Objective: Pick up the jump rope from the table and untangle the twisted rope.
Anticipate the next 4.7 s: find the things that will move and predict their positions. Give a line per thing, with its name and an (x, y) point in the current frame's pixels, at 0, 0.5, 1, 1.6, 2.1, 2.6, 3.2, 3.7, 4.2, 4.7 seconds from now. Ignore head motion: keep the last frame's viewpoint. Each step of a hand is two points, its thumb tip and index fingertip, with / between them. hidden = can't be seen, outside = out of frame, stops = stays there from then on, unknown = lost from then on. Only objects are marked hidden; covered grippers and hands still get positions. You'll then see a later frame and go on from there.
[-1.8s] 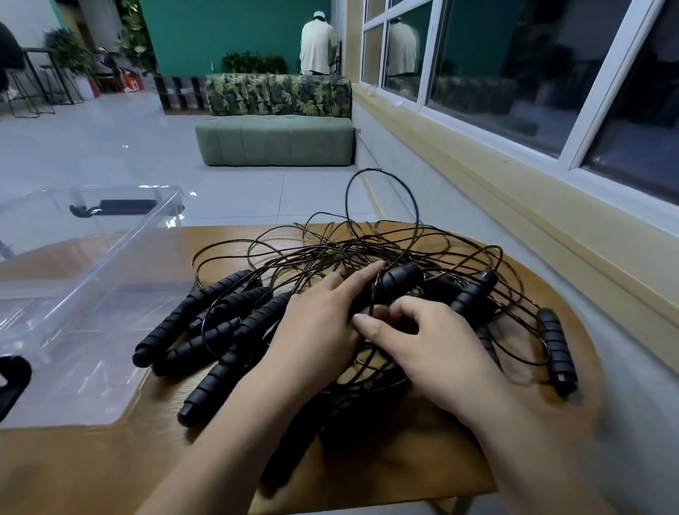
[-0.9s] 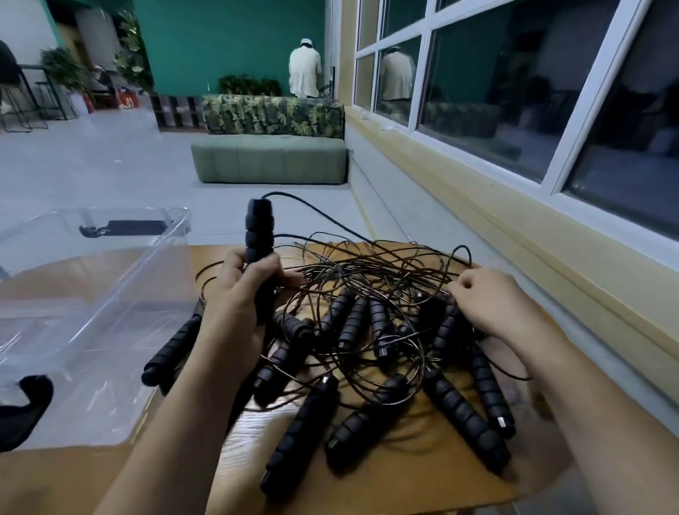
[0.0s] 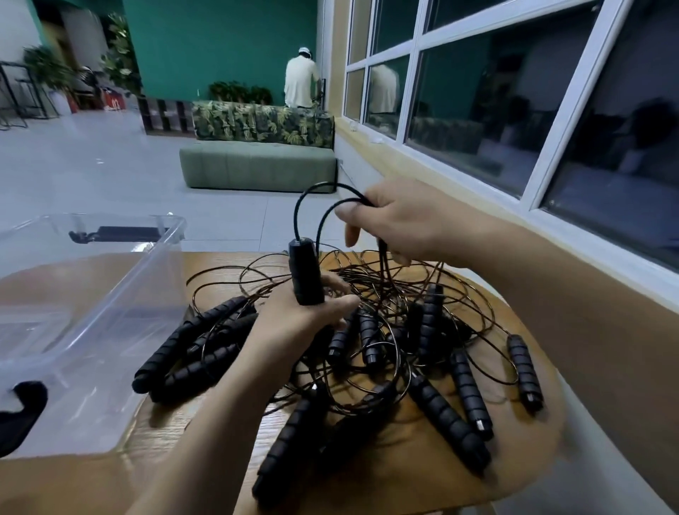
black jump rope with foam handles: (308, 278) (307, 276) (240, 272) (295, 282) (340, 296) (283, 266) (259, 265) (230, 259) stops
left hand: (358, 299)/(346, 291) (360, 286)/(345, 299) (286, 256)/(273, 262) (343, 287)/(344, 272) (384, 310)/(371, 285) (326, 266)/(326, 267) (300, 256)/(292, 256) (265, 237)/(259, 238) (268, 238)/(261, 240) (260, 236)/(253, 241)
right hand: (342, 202)/(354, 240) (328, 283)/(338, 265) (391, 317)/(401, 311) (362, 289)/(365, 298) (360, 303)/(367, 298) (391, 313)/(389, 290) (400, 306)/(384, 291) (398, 314)/(401, 294) (399, 329)/(393, 306) (386, 350)/(386, 322)

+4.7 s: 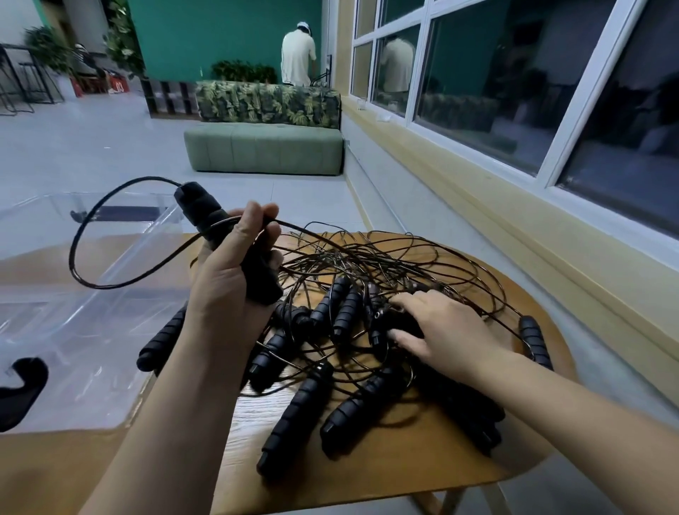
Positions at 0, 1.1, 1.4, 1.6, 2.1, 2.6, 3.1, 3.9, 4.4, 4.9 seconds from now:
black jump rope with foam handles: (223, 234) (260, 246) (281, 261) (290, 258) (346, 270) (430, 312) (434, 319) (435, 314) (507, 289) (484, 291)
left hand: (259, 210)/(251, 215) (307, 258)/(307, 248) (317, 280)/(313, 279) (327, 274)/(321, 275) (365, 291)/(353, 291) (393, 313)/(395, 297) (388, 311)/(394, 300) (388, 299)/(394, 296) (359, 286)/(353, 282) (397, 256)/(403, 249)
right hand: (392, 330)/(393, 302) (412, 155)/(412, 165) (507, 169)/(488, 116) (489, 192)/(462, 167) (363, 271)/(372, 316) (438, 270)/(412, 283) (406, 305)/(404, 301) (397, 290)/(400, 285) (480, 252)/(485, 263) (451, 266)/(441, 266)

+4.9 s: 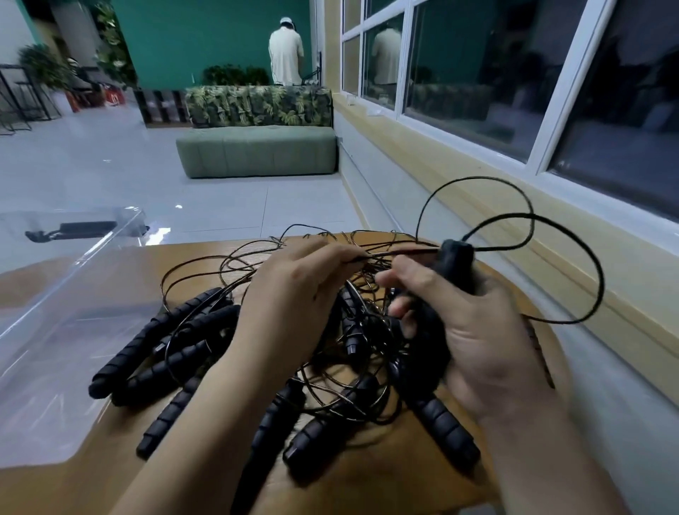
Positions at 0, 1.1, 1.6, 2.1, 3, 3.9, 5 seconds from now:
black jump rope with foam handles: (443, 297) (424, 292) (414, 297) (439, 289) (473, 269) (478, 272) (456, 266)
left hand: (352, 262)/(359, 254) (360, 274)/(369, 252) (370, 308)/(363, 285) (336, 330)/(333, 297) (341, 294)/(325, 251) (311, 314)/(309, 265) (371, 314)/(350, 264)
right hand: (401, 273)/(395, 272) (377, 269)/(381, 272) (367, 279)/(374, 275) (396, 258)/(399, 267) (433, 232)/(441, 248) (437, 239)/(444, 260) (412, 238)/(419, 257)

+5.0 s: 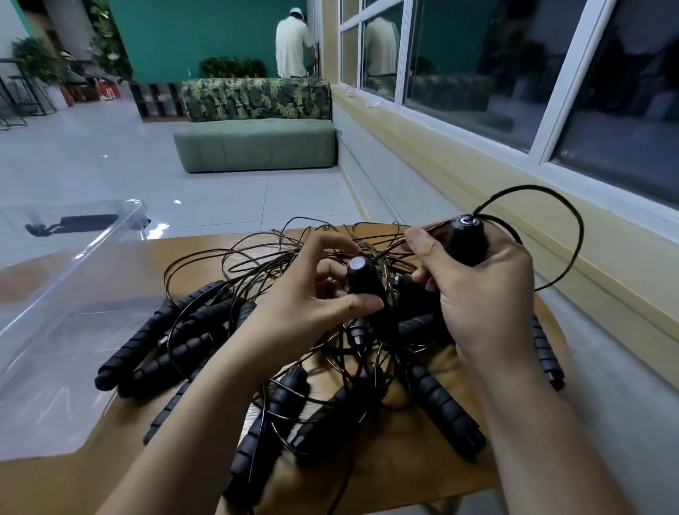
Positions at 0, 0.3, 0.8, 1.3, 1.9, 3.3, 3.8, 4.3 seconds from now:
black jump rope with foam handles: (463, 255) (443, 255) (457, 286) (421, 316) (434, 312) (373, 304) (335, 273) (340, 272)
left hand: (377, 304)/(356, 254) (350, 301)/(344, 246) (367, 347)/(343, 318) (376, 341)/(370, 328) (373, 352)/(355, 344) (339, 339)/(341, 329) (349, 325)/(335, 307) (321, 323)/(333, 305)
right hand: (418, 227)/(425, 246) (397, 231)/(401, 255) (430, 233)/(438, 244) (376, 276)/(378, 279) (393, 269)/(398, 278) (345, 233)/(347, 238) (346, 228)/(343, 258) (342, 334)/(333, 334)

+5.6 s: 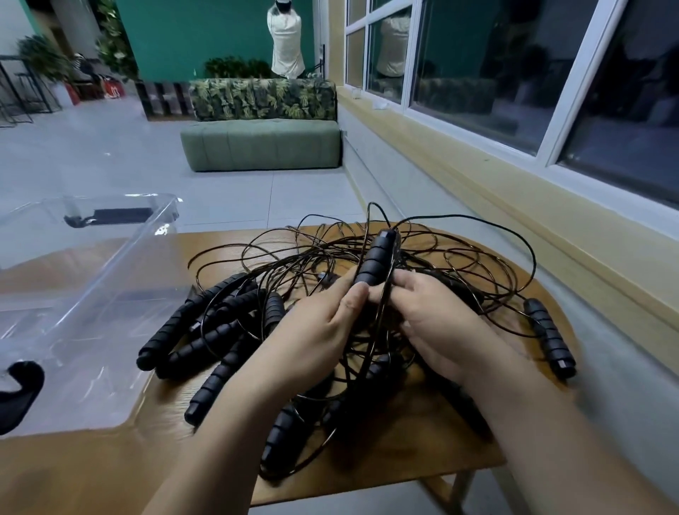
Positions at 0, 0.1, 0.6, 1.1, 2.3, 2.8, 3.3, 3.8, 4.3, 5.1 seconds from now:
black jump rope with foam handles: (373, 268) (383, 264) (372, 274) (424, 246) outside (526, 104) (411, 255) (407, 280) (418, 290) (426, 283)
left hand: (365, 283)/(377, 268) (376, 286)/(393, 287) (345, 269)/(342, 255) (266, 261)/(268, 255) (357, 345)/(339, 330) (321, 280)/(318, 288) (310, 246)/(313, 258) (358, 276)/(358, 277) (384, 318)/(378, 313) (355, 278)/(357, 274)
right hand: (361, 287)/(351, 283) (361, 278)/(356, 281) (366, 294)/(376, 288) (406, 296)/(407, 280) outside (471, 100)/(487, 99) (371, 271)/(377, 274) (367, 278)/(368, 286) (385, 296)/(388, 302) (389, 278)/(384, 280)

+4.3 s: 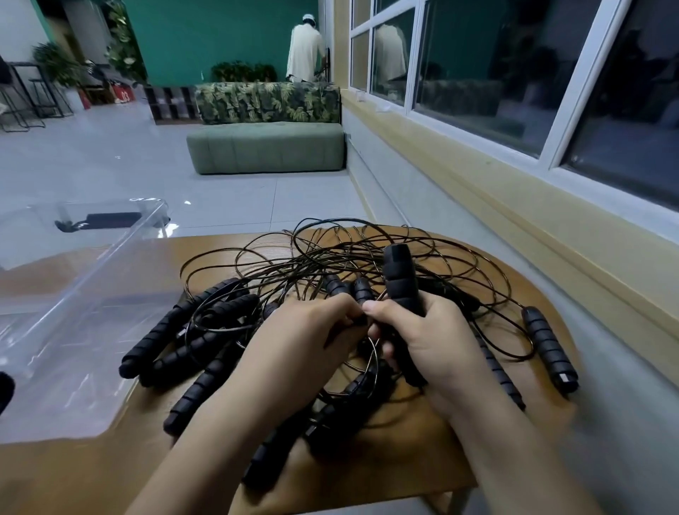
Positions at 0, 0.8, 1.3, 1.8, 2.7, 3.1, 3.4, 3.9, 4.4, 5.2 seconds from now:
black jump rope with foam handles: (403, 299) (410, 293) (443, 269) (467, 244) (377, 283) (436, 255) (533, 224) (404, 273) (458, 261) (412, 263)
left hand: (366, 329)/(361, 323) (338, 286)/(340, 283) (344, 312)/(342, 312) (325, 256)/(324, 252) (336, 313)/(349, 285) (339, 299)/(338, 292) (306, 266)/(309, 263) (347, 270)/(354, 265) (346, 297)/(342, 294) (349, 292)/(358, 291)
right hand: (369, 306)/(372, 312) (369, 288)/(366, 290) (395, 262)/(390, 271) (424, 239)/(412, 228) (346, 300)/(355, 302) (388, 254)/(398, 268) (475, 211)/(486, 228) (353, 267)/(362, 266) (406, 247)/(405, 262) (361, 273)/(352, 250)

